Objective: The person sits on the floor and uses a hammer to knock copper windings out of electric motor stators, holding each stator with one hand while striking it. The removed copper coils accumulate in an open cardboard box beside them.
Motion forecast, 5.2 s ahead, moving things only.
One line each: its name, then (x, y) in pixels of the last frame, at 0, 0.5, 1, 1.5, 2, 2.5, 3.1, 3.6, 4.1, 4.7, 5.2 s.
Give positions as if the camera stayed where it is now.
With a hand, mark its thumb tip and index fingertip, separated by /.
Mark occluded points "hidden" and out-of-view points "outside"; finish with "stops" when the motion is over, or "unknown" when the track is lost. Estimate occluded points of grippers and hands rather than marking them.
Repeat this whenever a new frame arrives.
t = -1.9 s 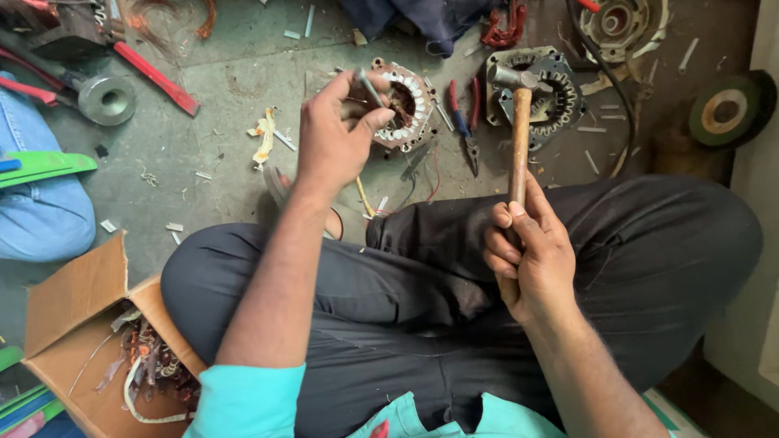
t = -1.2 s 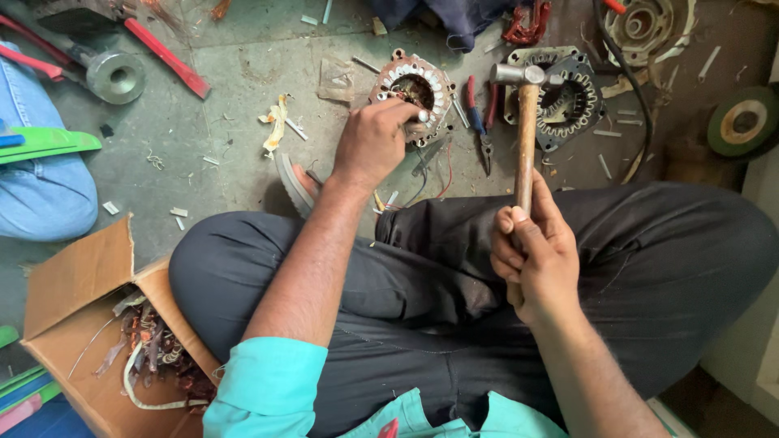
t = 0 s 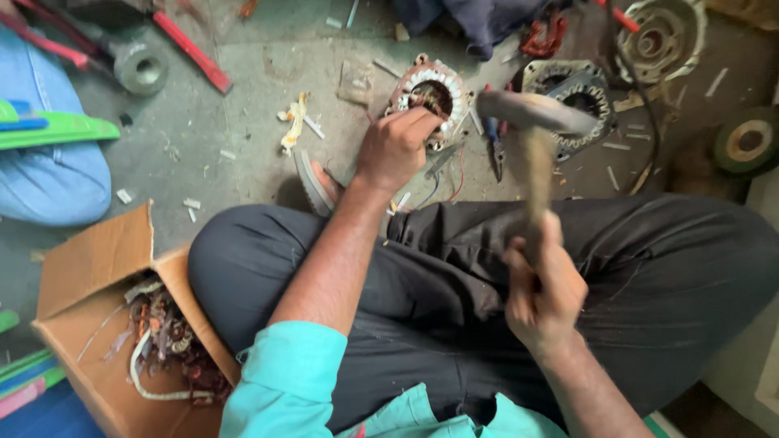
wooden-handled hammer: (538, 164) (497, 159) (522, 161) (483, 148) (652, 166) (523, 136) (735, 158) (668, 123) (522, 139) (650, 123) (600, 115)
metal punch: (439, 127) (438, 107) (434, 93) (443, 87) (451, 81) (458, 78) (457, 71) (474, 72) stops
rusty stator with copper windings and lead wires: (430, 101) (430, 101) (430, 101) (430, 101) (430, 101) (430, 101) (430, 101) (440, 72) (454, 75) (461, 74) (463, 76)
left hand: (420, 129)/(439, 122) (419, 114)/(436, 107) (412, 103)/(429, 94) (414, 102)/(434, 91) (419, 93)/(441, 85) (424, 90)/(444, 84) (433, 102)/(446, 79) (450, 137)/(415, 8) (454, 135)/(433, 5) (458, 137)/(444, 13) (457, 133)/(444, 15)
right hand: (519, 251)/(545, 219) (516, 252)/(532, 204) (517, 247)/(547, 207) (518, 259)/(526, 200) (568, 240)/(578, 215) (541, 249)/(557, 194) (611, 253)/(692, 203) (580, 235)/(632, 179) (559, 247)/(572, 193) (594, 243)/(603, 197) (614, 244)/(624, 200)

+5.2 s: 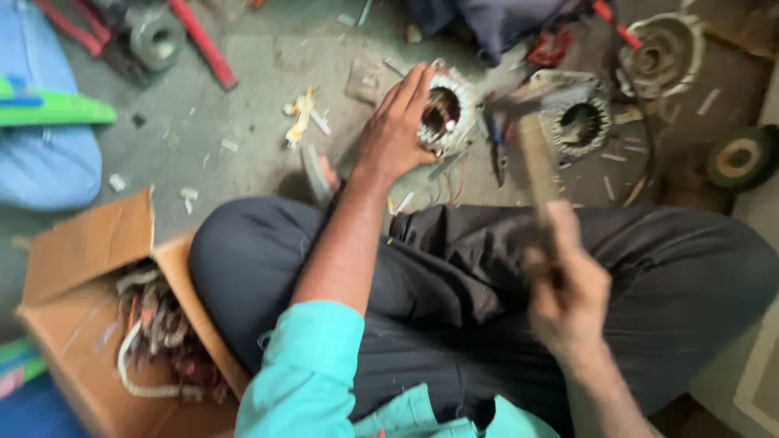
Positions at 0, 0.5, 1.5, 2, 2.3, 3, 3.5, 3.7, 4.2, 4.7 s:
wooden-handled hammer: (537, 156) (653, 221) (530, 163) (588, 164) (525, 167) (540, 149) (542, 147) (540, 143) (503, 162) (558, 172)
metal punch: (447, 124) (447, 124) (447, 124) (440, 114) (452, 101) (452, 114) (456, 114) (457, 117) (454, 124) (460, 122)
left hand: (434, 158)/(426, 66) (434, 162)/(428, 64) (437, 158)/(416, 55) (443, 156)/(441, 92) (464, 118)/(460, 101) (452, 120)/(449, 110) (457, 123)/(450, 111) (458, 126)/(450, 114) stops
right hand: (545, 253)/(552, 221) (555, 250)/(567, 222) (518, 220)/(512, 208) (557, 220)/(555, 195) (525, 227)/(513, 200) (526, 224)/(523, 185) (522, 228)/(530, 184) (520, 227)/(544, 180) (518, 248)/(536, 202) (528, 248)/(563, 211)

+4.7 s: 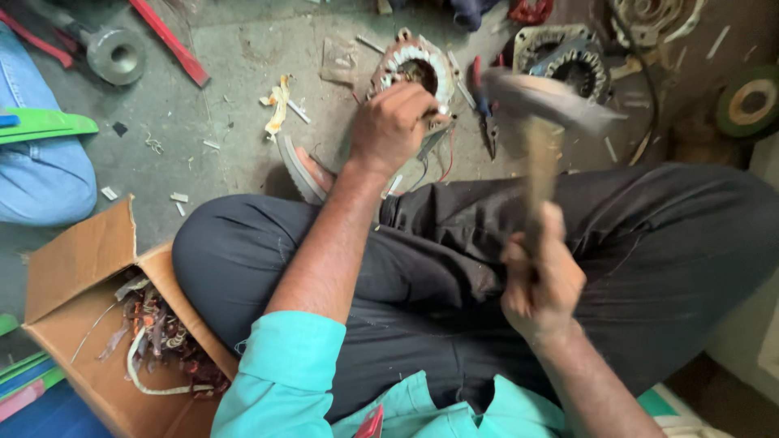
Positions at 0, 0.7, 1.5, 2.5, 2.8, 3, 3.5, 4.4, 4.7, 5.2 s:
wooden-handled hammer: (542, 158) (565, 166) (489, 152) (532, 140) (523, 146) (514, 136) (548, 121) (534, 114) (536, 115) (527, 117)
metal punch: (437, 112) (438, 107) (435, 109) (435, 94) (435, 94) (435, 94) (427, 82) (446, 68) (448, 70) (440, 73)
rusty stator with copper windings and lead wires: (414, 79) (414, 79) (414, 79) (425, 85) (423, 87) (426, 85) (434, 62) stops
left hand: (436, 111)/(427, 108) (436, 107)/(427, 101) (436, 110)/(432, 106) (432, 142)/(400, 34) (438, 132)/(392, 42) (440, 133)/(398, 38) (442, 77)/(446, 68) (454, 80)/(448, 59) (454, 84)/(455, 65) (440, 78)/(443, 67)
right hand: (516, 239)/(547, 201) (519, 236)/(543, 196) (505, 236)/(521, 189) (517, 220)/(543, 169) (521, 226)/(535, 190) (522, 222)/(535, 181) (528, 206)/(554, 157) (520, 195)/(544, 146) (521, 197)/(546, 146) (517, 202)/(542, 152)

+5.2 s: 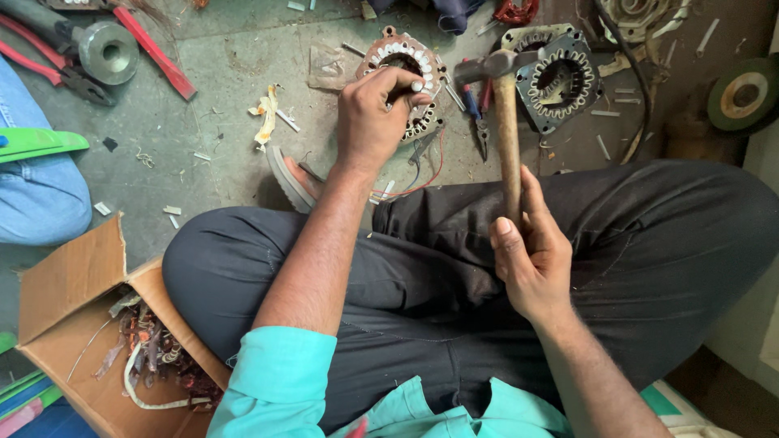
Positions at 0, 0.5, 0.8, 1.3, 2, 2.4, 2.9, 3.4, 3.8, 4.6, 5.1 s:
wooden-handled hammer: (508, 134) (505, 137) (505, 134) (476, 150) (523, 174) (479, 147) (535, 179) (569, 115) (540, 113) stops
metal punch: (414, 89) (424, 96) (422, 93) (421, 106) (431, 103) (429, 103) (429, 94) (415, 72) (399, 79) (386, 64) (378, 54)
rusty stator with copper windings and lead wires: (400, 80) (400, 80) (400, 80) (400, 80) (400, 80) (400, 80) (400, 80) (400, 80) (423, 74) (414, 101) (435, 102)
left hand: (415, 94)/(417, 83) (436, 97)/(424, 87) (436, 98)/(419, 89) (424, 101)/(422, 100) (425, 103)/(422, 101) (418, 105)/(421, 102) (424, 95)/(419, 93) (425, 75)/(417, 69) (413, 56)/(422, 44) (394, 99)/(378, 83) (396, 60)/(405, 49)
right hand: (500, 225)/(525, 170) (499, 226)/(526, 172) (496, 226)/(524, 172) (497, 231)/(508, 186) (511, 236)/(525, 198) (497, 237)/(506, 194) (512, 232)/(529, 197) (538, 212)/(572, 160) (522, 212)/(549, 160) (520, 203)/(544, 152) (523, 202)/(547, 151)

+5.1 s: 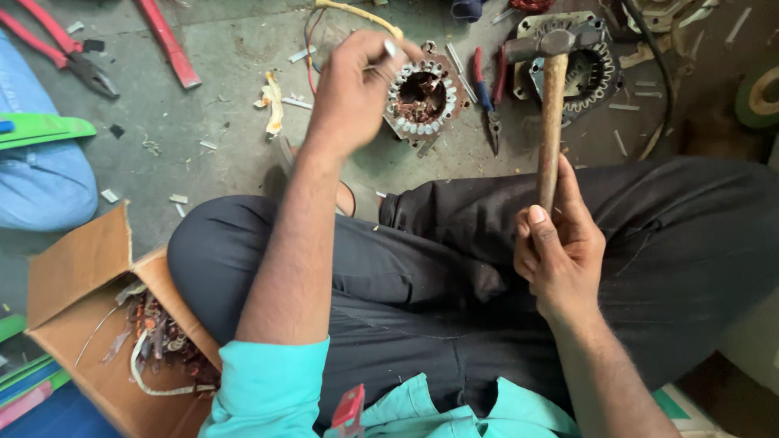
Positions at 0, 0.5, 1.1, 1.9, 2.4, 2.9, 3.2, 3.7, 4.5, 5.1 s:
wooden-handled hammer: (553, 117) (594, 97) (541, 56) (478, 165) (529, 176) (487, 155) (482, 151) (534, 129) (553, 115) (627, 153)
metal punch: (385, 54) (379, 132) (409, 148) (423, 137) (430, 118) (430, 117) (433, 117) (456, 92) stops
rusty stator with copper windings and lead wires: (421, 96) (421, 96) (421, 96) (421, 96) (421, 96) (421, 96) (421, 96) (457, 96) (454, 81) (461, 78)
left hand: (403, 60)/(413, 48) (398, 107)/(391, 91) (414, 121)/(412, 108) (437, 116)/(419, 110) (436, 105)/(430, 97) (439, 101)/(431, 97) (438, 99)/(433, 96) (452, 137)/(401, 62) (458, 120)/(417, 45) (458, 120)/(423, 42)
right hand: (532, 212)/(560, 158) (565, 221)/(599, 142) (552, 148)/(571, 91) (504, 243)/(511, 198) (520, 234)/(535, 198) (512, 229)/(521, 192) (512, 229)/(517, 187) (529, 216)/(552, 167) (537, 212)/(551, 172) (551, 231)/(588, 195)

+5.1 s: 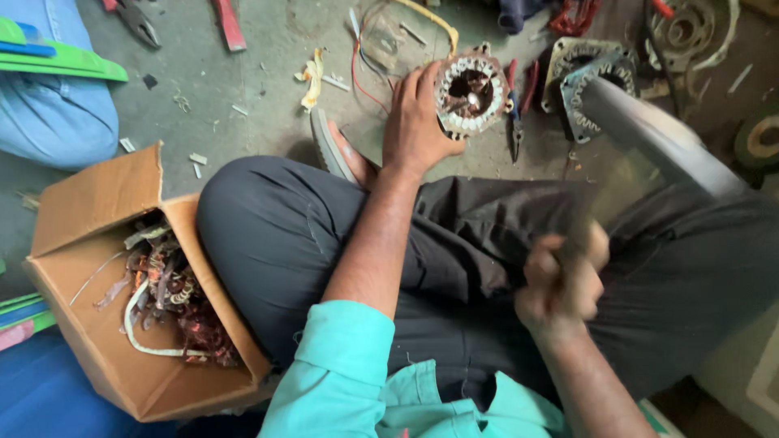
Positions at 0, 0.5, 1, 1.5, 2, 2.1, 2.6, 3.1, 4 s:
wooden-handled hammer: (618, 185) (511, 152) (606, 174) (599, 167) (520, 149) (627, 164) (505, 151) (601, 129) (538, 147)
left hand: (459, 139)/(436, 60) (458, 140)/(435, 60) (459, 137)/(433, 60) (459, 140)/(434, 61) (457, 138)/(436, 59) (457, 140)/(435, 62) (460, 134)/(437, 58) (466, 138)/(436, 53) (463, 112)/(471, 93)
right hand: (540, 253)/(579, 220) (519, 240)/(536, 196) (541, 246)/(535, 235) (579, 226)/(551, 224) (525, 241)/(539, 204) (551, 250)/(578, 211) (528, 243)/(532, 213) (553, 231)/(575, 186) (543, 215)/(535, 178)

